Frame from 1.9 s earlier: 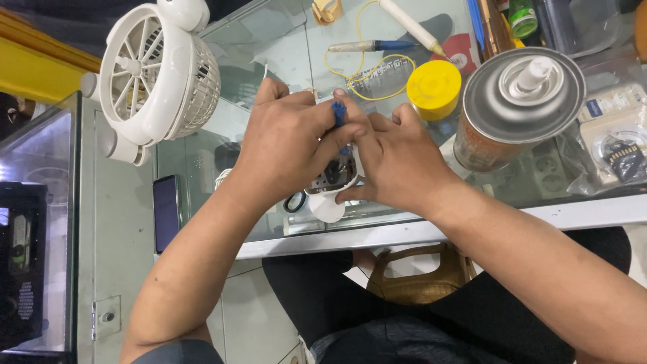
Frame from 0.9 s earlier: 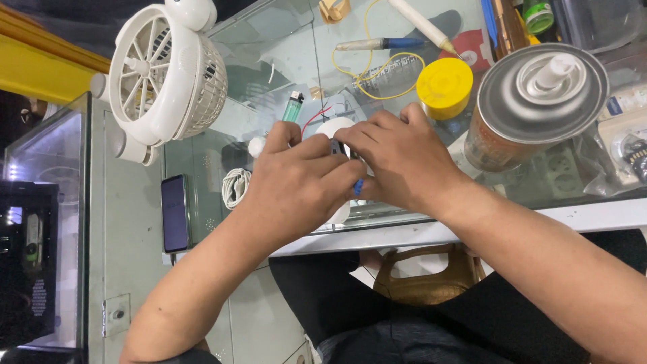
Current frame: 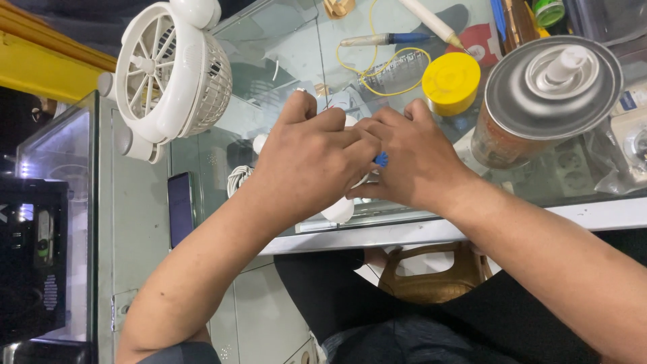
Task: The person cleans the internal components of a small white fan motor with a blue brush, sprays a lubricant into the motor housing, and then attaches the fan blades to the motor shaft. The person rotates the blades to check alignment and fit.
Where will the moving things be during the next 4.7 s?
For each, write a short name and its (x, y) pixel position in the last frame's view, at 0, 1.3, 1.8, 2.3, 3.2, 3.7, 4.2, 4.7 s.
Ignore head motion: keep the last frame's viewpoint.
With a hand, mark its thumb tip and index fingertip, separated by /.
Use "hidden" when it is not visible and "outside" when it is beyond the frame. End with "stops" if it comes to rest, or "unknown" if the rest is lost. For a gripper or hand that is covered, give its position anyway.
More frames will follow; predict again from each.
small blue brush: (378, 161) (300, 186) (295, 173) (279, 193) (287, 172) (287, 133) stops
white fan motor assembly with blades: (349, 174) (332, 164) (333, 162) (333, 163) (344, 162) stops
left hand: (362, 133)/(345, 163) (319, 185)/(310, 181) (314, 175)/(307, 175) (290, 183)/(298, 185) (289, 168)/(299, 183) (290, 117)/(292, 149) (284, 121)/(301, 134) (286, 126)/(300, 146)
right hand: (342, 191)/(358, 149) (344, 199)/(340, 136) (340, 199)/(340, 137) (350, 193)/(338, 137) (351, 193)/(343, 139) (349, 200)/(346, 136) (356, 197)/(344, 138) (357, 197)/(342, 136)

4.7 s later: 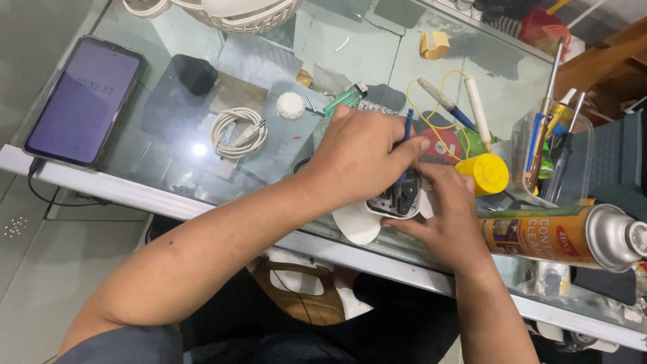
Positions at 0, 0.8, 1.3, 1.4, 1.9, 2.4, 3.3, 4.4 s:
small blue brush: (405, 145) (411, 142) (391, 134) (410, 164) (425, 136) (423, 77) (424, 129) (414, 127)
left hand: (416, 138)/(405, 163) (422, 143)/(397, 163) (410, 122)/(402, 155) (431, 161)/(426, 167) (443, 138)/(402, 156) (448, 57)/(435, 96) (445, 124)/(425, 149) (432, 123)/(422, 150)

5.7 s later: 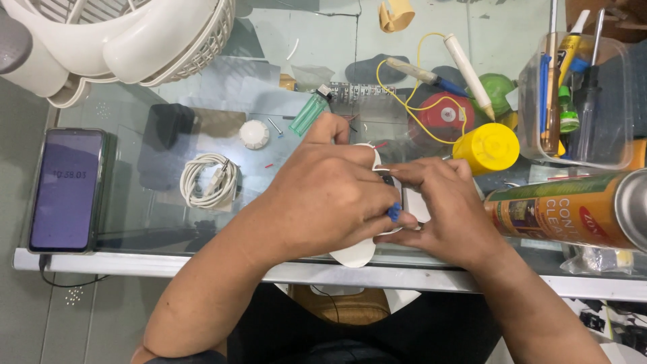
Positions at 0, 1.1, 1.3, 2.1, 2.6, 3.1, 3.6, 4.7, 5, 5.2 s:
small blue brush: (395, 212) (384, 158) (392, 169) (381, 158) (379, 154) (298, 95) (333, 88) (340, 107) (334, 86) (292, 79)
white fan motor assembly with blades: (389, 202) (372, 209) (374, 211) (366, 213) (366, 212) (368, 213) (377, 201) (373, 192) (380, 187) (380, 187)
left hand: (415, 213)/(368, 214) (399, 159)/(385, 171) (399, 173)/(375, 177) (395, 170)/(370, 180) (393, 163)/(381, 172) (308, 81)/(325, 112) (341, 87)/(357, 93) (351, 105)/(370, 92) (349, 116)/(350, 71) (297, 109)/(292, 112)
right hand: (376, 242)/(389, 176) (377, 247)/(391, 175) (377, 248)/(393, 180) (376, 252)/(387, 177) (375, 251)/(388, 176) (383, 248)/(387, 177) (385, 254)/(423, 172) (400, 214)/(409, 144) (492, 306)/(504, 285) (571, 303)/outside

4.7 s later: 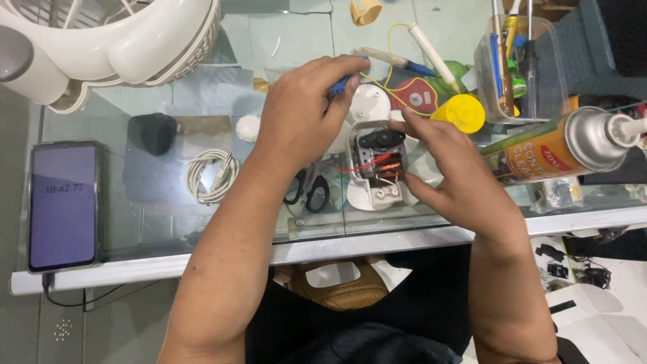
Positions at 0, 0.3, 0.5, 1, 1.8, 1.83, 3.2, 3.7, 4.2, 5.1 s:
small blue brush: (339, 87) (329, 70) (287, 70) (304, 93) (304, 128) stops
orange and green spray can: (554, 149) (554, 149) (554, 149) (551, 156) (446, 286) (436, 292) (353, 292) (342, 253) (340, 249) (210, 96)
left hand: (353, 81)/(367, 69) (349, 93)/(343, 55) (299, 94)/(290, 100) (286, 102)/(306, 105) (483, 321)/(474, 242) (481, 341)/(449, 248) (391, 257)/(370, 173) (387, 223)/(373, 152) (379, 220)/(368, 151) (241, 83)/outside
right hand: (402, 175)/(404, 110) (493, 230)/(500, 210) (550, 217)/(629, 183) (503, 177)/(592, 146) (421, 306)/(417, 213) (417, 310)/(407, 222) (439, 84)/(424, 80) (416, 113)/(391, 110) (408, 119)/(384, 114) (424, 119)/(396, 108)

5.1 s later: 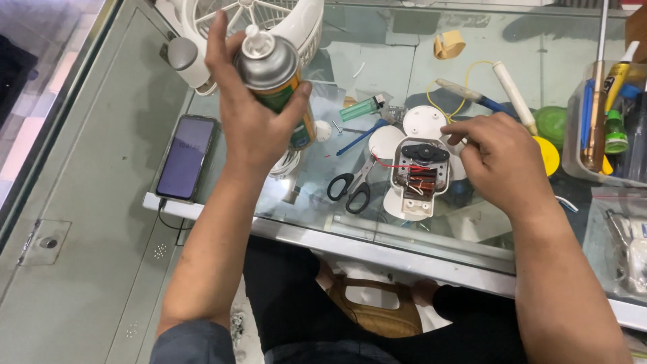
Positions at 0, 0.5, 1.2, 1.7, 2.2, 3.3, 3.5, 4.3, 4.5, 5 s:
small blue brush: (361, 138) (361, 138) (361, 138) (346, 169) (326, 212) (387, 171) (387, 175) (389, 163) (387, 169) (384, 211)
left hand: (304, 86)/(218, 20) (310, 90)/(248, 52) (292, 118)/(243, 84) (342, 152)/(369, 123) (344, 224)/(342, 215) (403, 175)/(400, 183) (408, 169)/(400, 171) (407, 169)/(408, 174) (404, 174)/(406, 178) (402, 212)/(402, 211)
right hand: (473, 149)/(446, 134) (472, 148)/(445, 135) (480, 138)/(452, 127) (447, 197)/(428, 135) (393, 218)/(390, 189) (427, 158)/(423, 160) stops

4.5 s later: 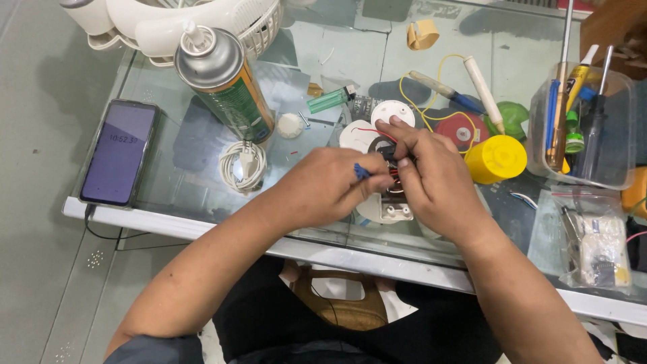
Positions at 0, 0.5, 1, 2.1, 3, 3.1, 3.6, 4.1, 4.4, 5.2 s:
small blue brush: (364, 173) (361, 219) (360, 225) (352, 208) (342, 186) (331, 165) (339, 168) (356, 190) (353, 184) (368, 132)
left hand: (384, 180)/(384, 182) (380, 221)/(380, 219) (380, 226)/(387, 218) (370, 212)/(383, 205) (358, 182)/(373, 191) (343, 158)/(362, 162) (352, 164)/(370, 170) (376, 189)/(387, 199) (374, 179)/(386, 188) (388, 129)/(393, 156)
right hand: (405, 162)/(402, 161) (404, 162)/(400, 162) (403, 161)/(400, 161) (404, 161)/(399, 162) (406, 158)/(402, 164) (406, 159)/(402, 164) (406, 161)/(402, 166) (406, 161)/(402, 164) (407, 160)/(400, 163) (408, 161)/(406, 146)

